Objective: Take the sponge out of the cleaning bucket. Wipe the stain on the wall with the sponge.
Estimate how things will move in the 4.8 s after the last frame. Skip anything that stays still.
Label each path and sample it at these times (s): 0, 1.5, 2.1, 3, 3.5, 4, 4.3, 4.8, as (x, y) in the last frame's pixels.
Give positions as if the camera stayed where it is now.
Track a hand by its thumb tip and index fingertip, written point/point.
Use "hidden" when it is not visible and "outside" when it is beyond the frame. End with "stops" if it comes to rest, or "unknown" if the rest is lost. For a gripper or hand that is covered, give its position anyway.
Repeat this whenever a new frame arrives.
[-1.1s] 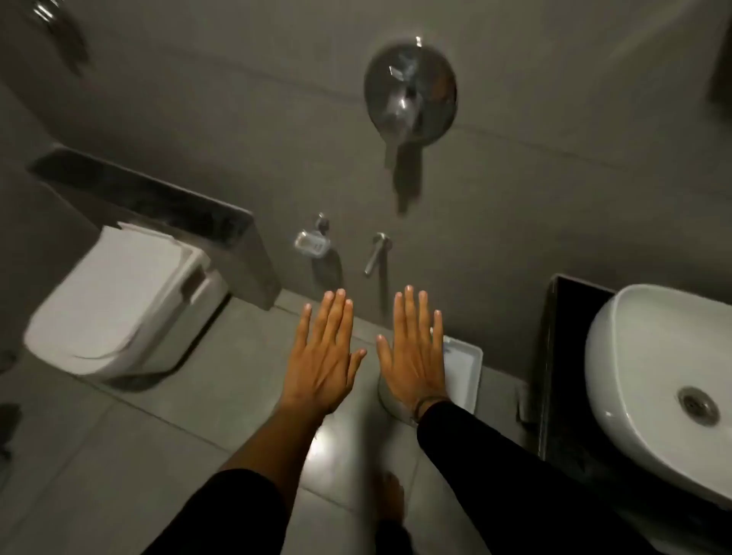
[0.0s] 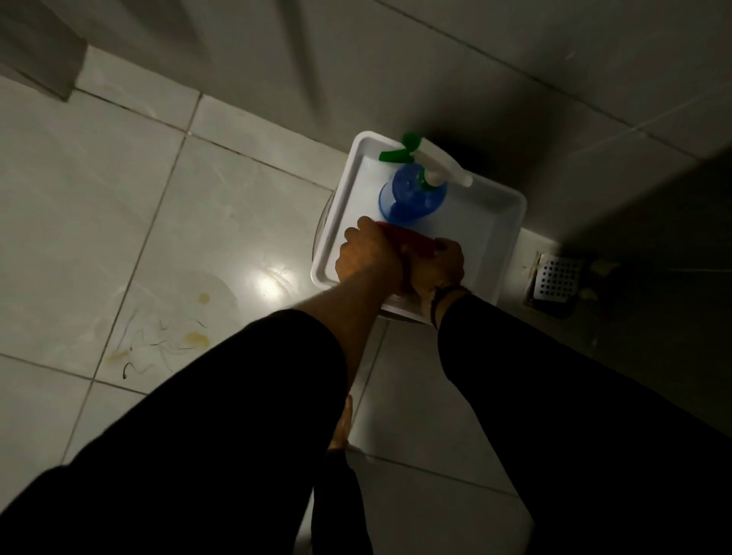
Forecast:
red sponge cloth: (406, 240) (127, 314) (166, 393) (229, 321) (179, 288) (126, 304) (162, 351) (146, 332)
left hand: (402, 241)/(374, 229) (138, 430)/(105, 425) stops
right hand: (404, 251)/(417, 242) (117, 328)/(111, 294) (160, 401)/(142, 374) (213, 328)/(224, 292) (169, 302)/(181, 267) (114, 322)/(117, 286) (158, 365)/(144, 330) (130, 347)/(134, 312)

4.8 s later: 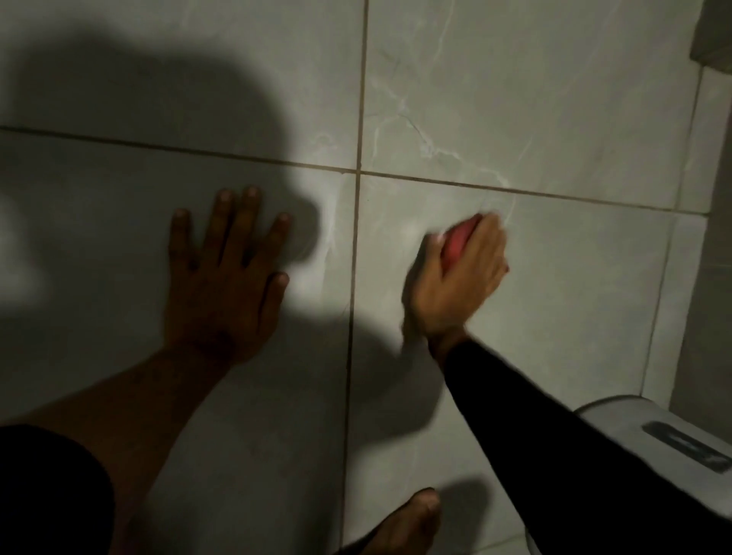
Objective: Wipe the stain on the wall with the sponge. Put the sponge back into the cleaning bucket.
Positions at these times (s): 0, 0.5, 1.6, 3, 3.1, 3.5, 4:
red sponge cloth: (461, 243) (423, 183) (445, 328) (630, 464) outside outside outside
left hand: (276, 273)/(273, 211) (275, 272)/(274, 209) (275, 271)/(270, 211) (569, 480)/(485, 379) outside/(653, 471) outside outside
right hand: (434, 224)/(484, 213) (404, 172)/(455, 149) (432, 314)/(461, 279) (683, 461)/(610, 457) outside outside outside

